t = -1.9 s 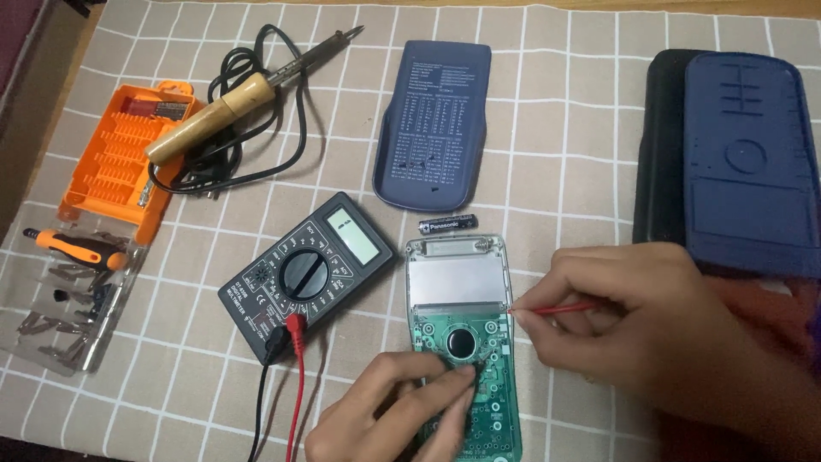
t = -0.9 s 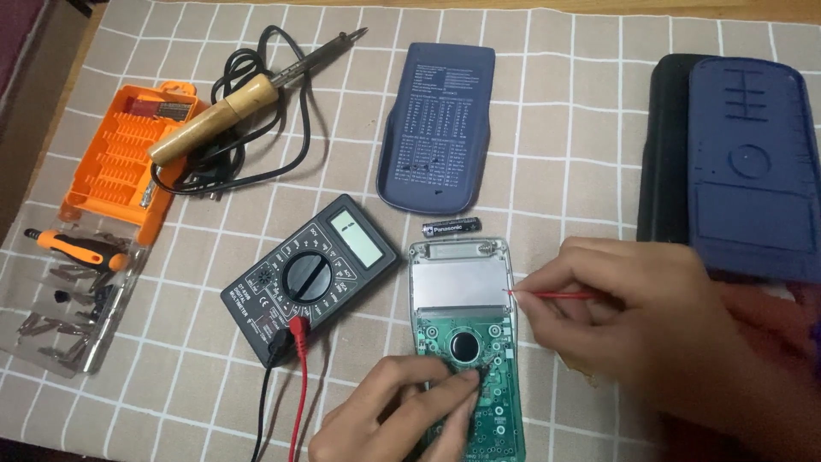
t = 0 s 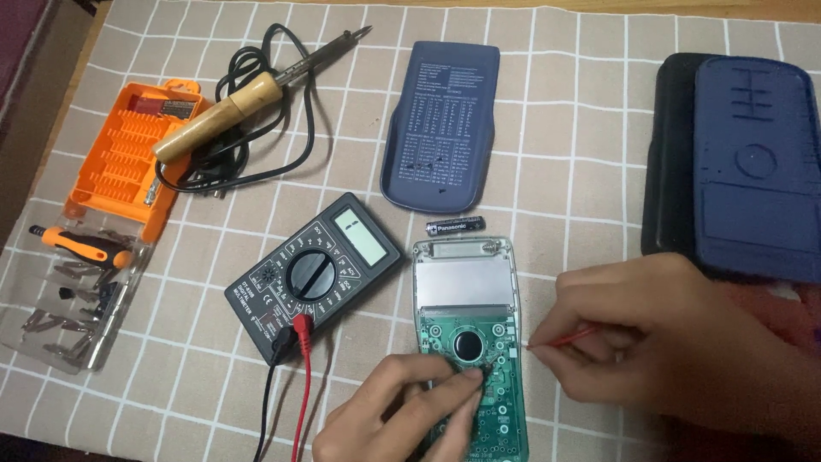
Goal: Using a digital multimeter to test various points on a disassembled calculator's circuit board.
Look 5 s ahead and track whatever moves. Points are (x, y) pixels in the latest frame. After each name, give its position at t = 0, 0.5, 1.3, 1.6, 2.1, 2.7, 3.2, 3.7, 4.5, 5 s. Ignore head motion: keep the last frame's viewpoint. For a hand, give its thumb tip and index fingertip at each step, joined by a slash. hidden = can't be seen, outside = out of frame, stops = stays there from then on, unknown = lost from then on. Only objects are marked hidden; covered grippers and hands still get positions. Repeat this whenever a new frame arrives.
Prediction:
red multimeter probe: (567, 339) (559, 337) (549, 344) (551, 343) (557, 352) (549, 364) (550, 361) (549, 362) (550, 354) (548, 356)
black multimeter probe: hidden hidden hidden hidden hidden hidden hidden (482, 385) (467, 394) (471, 396)
left hand: (481, 383)/(484, 379) (480, 383)/(486, 380) (479, 384)/(487, 382) (477, 386)/(486, 381) (479, 390)/(486, 384) (477, 388)/(486, 380) (475, 387)/(485, 380) (475, 392)/(480, 382) (465, 399)/(466, 392) (467, 402)/(467, 392)
right hand: (537, 360)/(552, 364) (521, 364)/(534, 366) (514, 370)/(526, 368) (514, 375)/(522, 368) (522, 380)/(535, 378) (507, 388)/(532, 385) (506, 386)/(536, 385) (508, 389)/(538, 386) (508, 382)/(530, 381) (505, 383)/(528, 380)

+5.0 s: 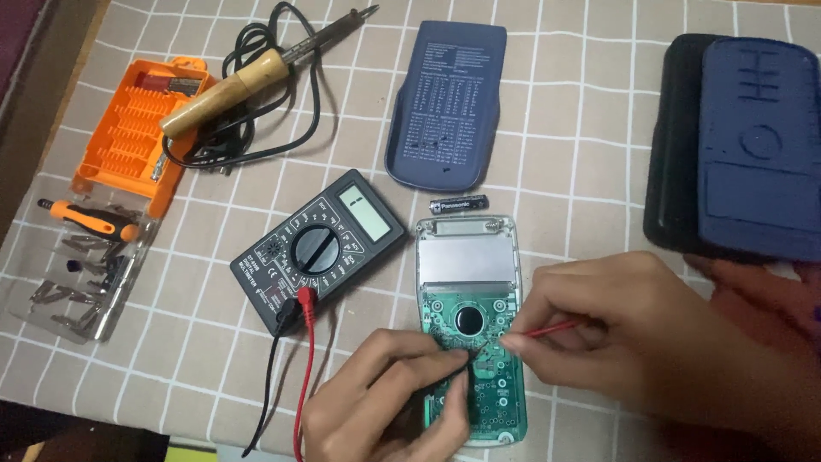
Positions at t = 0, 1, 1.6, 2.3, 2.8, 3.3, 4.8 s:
black multimeter probe: (470, 364) (469, 365) (469, 368) (469, 365) (469, 364) (469, 357) (439, 386)

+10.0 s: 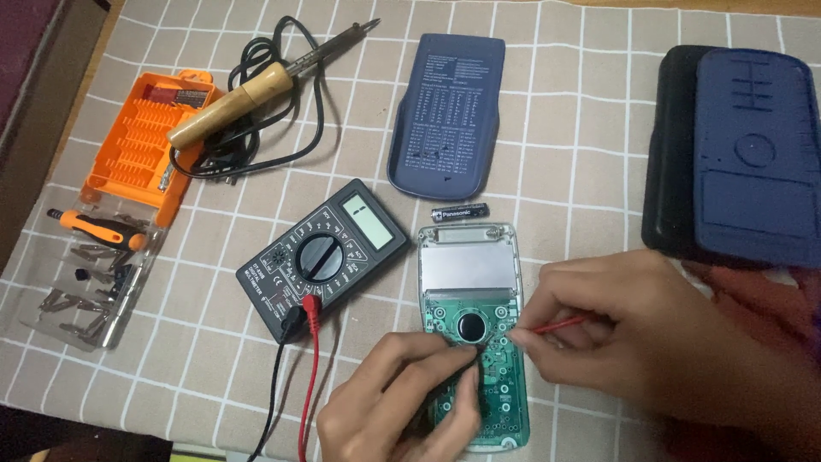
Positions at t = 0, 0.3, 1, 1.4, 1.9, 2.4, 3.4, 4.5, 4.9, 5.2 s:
red multimeter probe: (553, 326) (552, 325) (554, 326) (550, 320) (549, 320) (544, 319) (544, 320) (541, 333) stops
black multimeter probe: (437, 391) (436, 393) (437, 393) (436, 394) (435, 392) (438, 386) (415, 375) (415, 376) (412, 376) (406, 379)
left hand: (477, 362)/(479, 352) (476, 360)/(478, 353) (477, 362)/(479, 352) (476, 360)/(477, 353) (474, 359)/(475, 349) (473, 351)/(471, 340) (441, 346)/(438, 347) (439, 349)/(440, 351) (437, 348)/(436, 348) (436, 349)/(433, 352)
right hand: (510, 351)/(532, 351) (511, 350)/(527, 351) (509, 349)/(534, 353) (508, 343)/(525, 345) (507, 340)/(519, 341) (502, 336)/(516, 339) (504, 331)/(520, 338) (499, 347)/(524, 355) (499, 355)/(525, 360) (497, 365)/(519, 362)

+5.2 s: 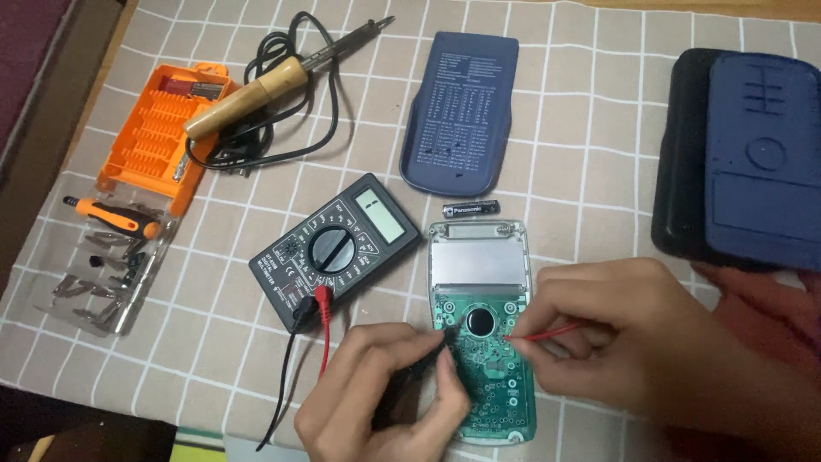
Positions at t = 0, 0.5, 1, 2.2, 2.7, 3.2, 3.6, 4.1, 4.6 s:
red multimeter probe: (549, 334) (546, 333) (545, 320) (588, 253) (567, 291) (565, 297) (557, 315) (587, 252) (511, 278)
black multimeter probe: (417, 368) (405, 399) (406, 421) (412, 426) (379, 438) (378, 437) (381, 442) (356, 442) (384, 398)
left hand: (446, 340)/(443, 343) (420, 396)/(420, 368) (429, 407)/(429, 382) (413, 427)/(434, 414) outside/(408, 419) outside/(394, 455) (415, 433)/(435, 406) (392, 421)/(424, 393) (413, 414)/(441, 372)
right hand: (505, 359)/(527, 356) (511, 363)/(514, 356) (515, 342)/(493, 331) (586, 309)/(546, 246) (559, 309)/(524, 286) (546, 330)/(514, 303) (531, 339)/(507, 326) (552, 273)/(520, 255) (485, 454)/(477, 274)

